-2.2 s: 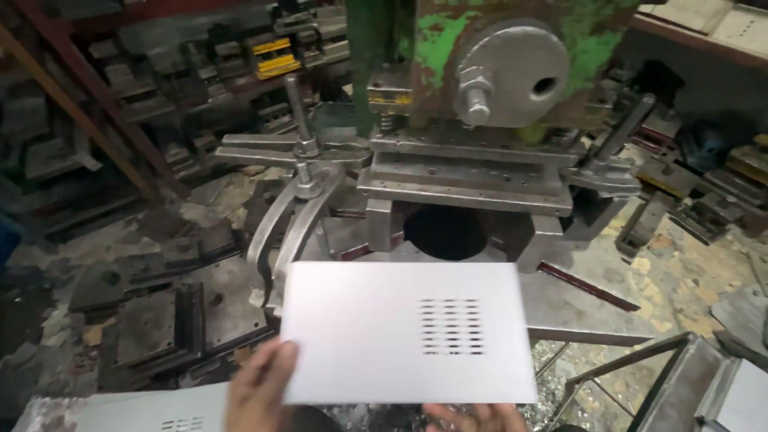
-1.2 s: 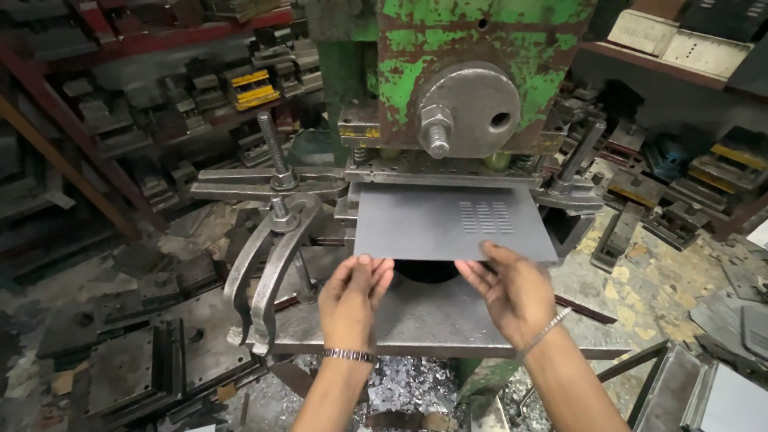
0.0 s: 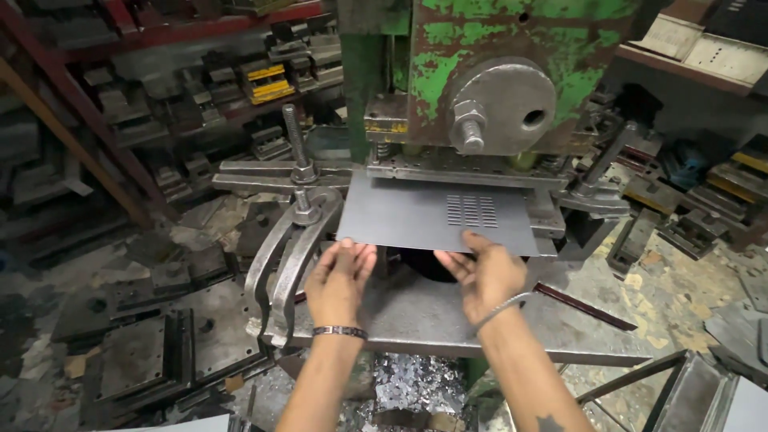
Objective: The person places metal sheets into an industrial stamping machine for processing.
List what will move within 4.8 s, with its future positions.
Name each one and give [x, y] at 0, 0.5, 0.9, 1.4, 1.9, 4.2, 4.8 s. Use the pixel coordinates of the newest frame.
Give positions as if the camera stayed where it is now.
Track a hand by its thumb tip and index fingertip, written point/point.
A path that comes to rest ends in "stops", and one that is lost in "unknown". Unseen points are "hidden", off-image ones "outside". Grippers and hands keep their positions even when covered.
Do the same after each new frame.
grey slotted metal sheet: [434, 214] [430, 212] [429, 211] [428, 209] [425, 214] [442, 331] [442, 331]
left hand: [346, 243]/[352, 242] [363, 225]/[375, 241] stops
right hand: [474, 237]/[471, 234] [465, 229]/[465, 229] [464, 227]/[465, 227] [464, 228]/[466, 227] [461, 227]/[462, 224] [456, 422]/outside unknown

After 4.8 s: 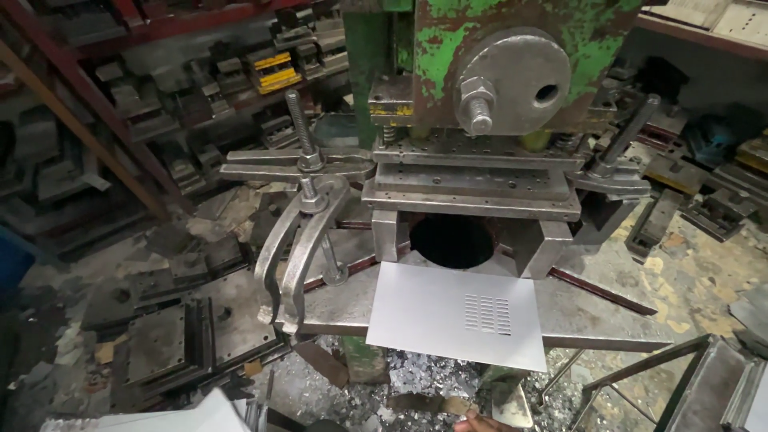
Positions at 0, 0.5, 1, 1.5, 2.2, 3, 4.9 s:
grey slotted metal sheet: hidden hidden [220, 347] [487, 216] [460, 202] [449, 201] [470, 325]

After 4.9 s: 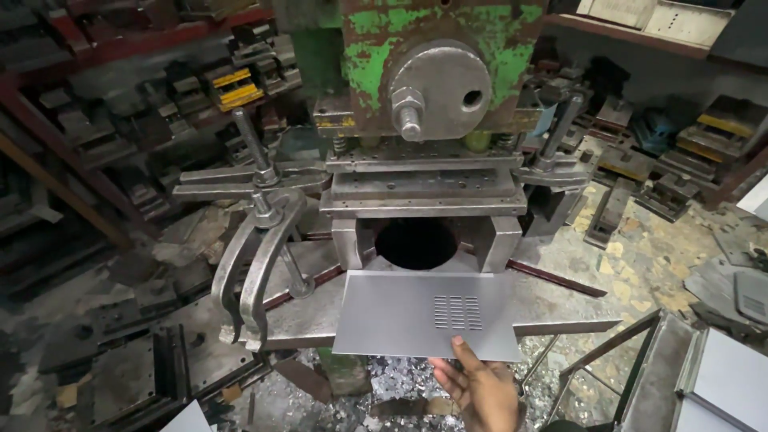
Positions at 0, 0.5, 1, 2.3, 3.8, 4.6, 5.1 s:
grey slotted metal sheet: [427, 314] [411, 311] [411, 311] [411, 311] [411, 311] [387, 312] [408, 277]
grey slotted metal sheet: [187, 420] [268, 361] [338, 310] [398, 204] [397, 202] [503, 252] [430, 314]
right hand: [458, 338]/[457, 338] [464, 362]/[466, 398] [414, 402]/[412, 338] [431, 211]/[430, 214] [432, 208]/[431, 212] [529, 275]/[524, 266] [403, 348]/[381, 314]

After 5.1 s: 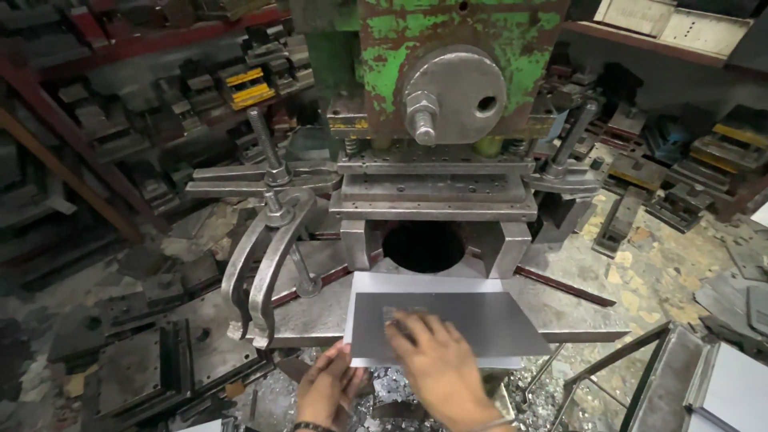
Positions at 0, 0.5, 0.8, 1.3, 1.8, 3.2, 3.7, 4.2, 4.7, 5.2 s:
grey slotted metal sheet: [420, 286] [431, 319] [438, 340] [447, 297] hidden hidden hidden hidden hidden hidden
grey slotted metal sheet: [444, 325] [433, 338] [447, 360] [448, 301] [452, 301] [447, 300] [444, 296] [444, 318] [441, 309] [443, 277]
left hand: [343, 348]/[345, 344] [363, 365]/[356, 354] [379, 385]/[383, 368] [376, 310]/[375, 304] [393, 303]/[353, 260] [391, 309]/[387, 268] [403, 290]/[388, 290] [399, 297]/[388, 287] [396, 290]/[384, 281] [397, 272]/[379, 279]
right hand: [416, 359]/[394, 323] [504, 319]/[528, 307] [515, 349]/[529, 348] [508, 308]/[507, 298] [505, 299]/[518, 253] [499, 302]/[498, 288] [491, 293]/[497, 287] [484, 297]/[493, 283] [484, 292]/[493, 277] [491, 276]/[508, 268]

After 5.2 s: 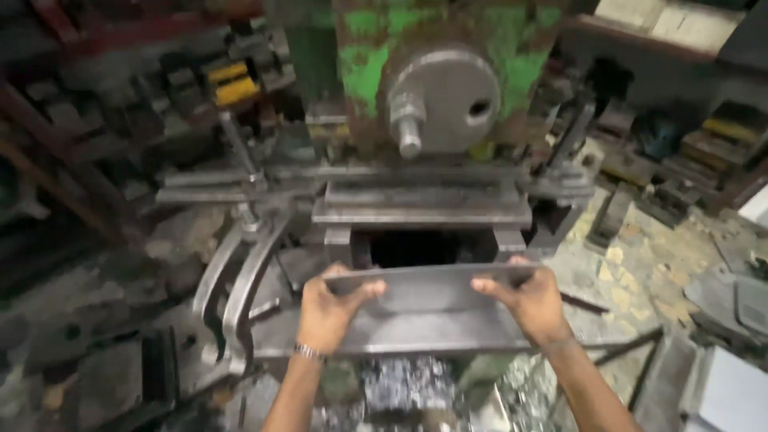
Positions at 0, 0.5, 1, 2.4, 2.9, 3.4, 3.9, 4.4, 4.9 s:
grey slotted metal sheet: [430, 292] [429, 302] [426, 326] [416, 337] [383, 270] [407, 335] [408, 333] [402, 343] [395, 338]
left hand: [382, 287]/[363, 295] [381, 297]/[369, 294] [378, 308]/[368, 296] [407, 368]/[429, 334] [353, 300]/[360, 299] [379, 364]/[388, 378] [350, 375]/[323, 378] [327, 397]/[319, 387] [318, 389]/[310, 375]
right hand: [479, 290]/[497, 282] [473, 297]/[478, 286] [471, 305]/[479, 287] [532, 297]/[537, 297] [578, 361]/[559, 360] [507, 410]/[495, 406] [499, 383]/[494, 387] [498, 381]/[489, 381] [491, 372]/[484, 375]

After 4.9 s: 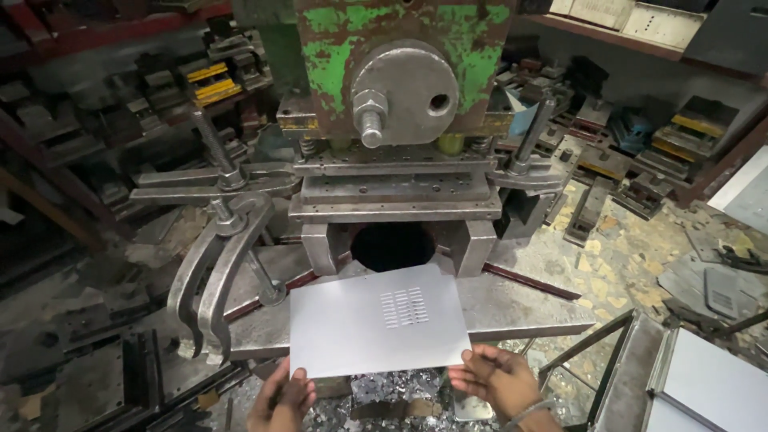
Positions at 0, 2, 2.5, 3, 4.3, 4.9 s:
grey slotted metal sheet: [378, 324] [388, 310] stops
grey slotted metal sheet: hidden hidden hidden [387, 349] [438, 309] [405, 222]
right hand: [470, 353]/[464, 355] [482, 379]/[477, 402] unknown

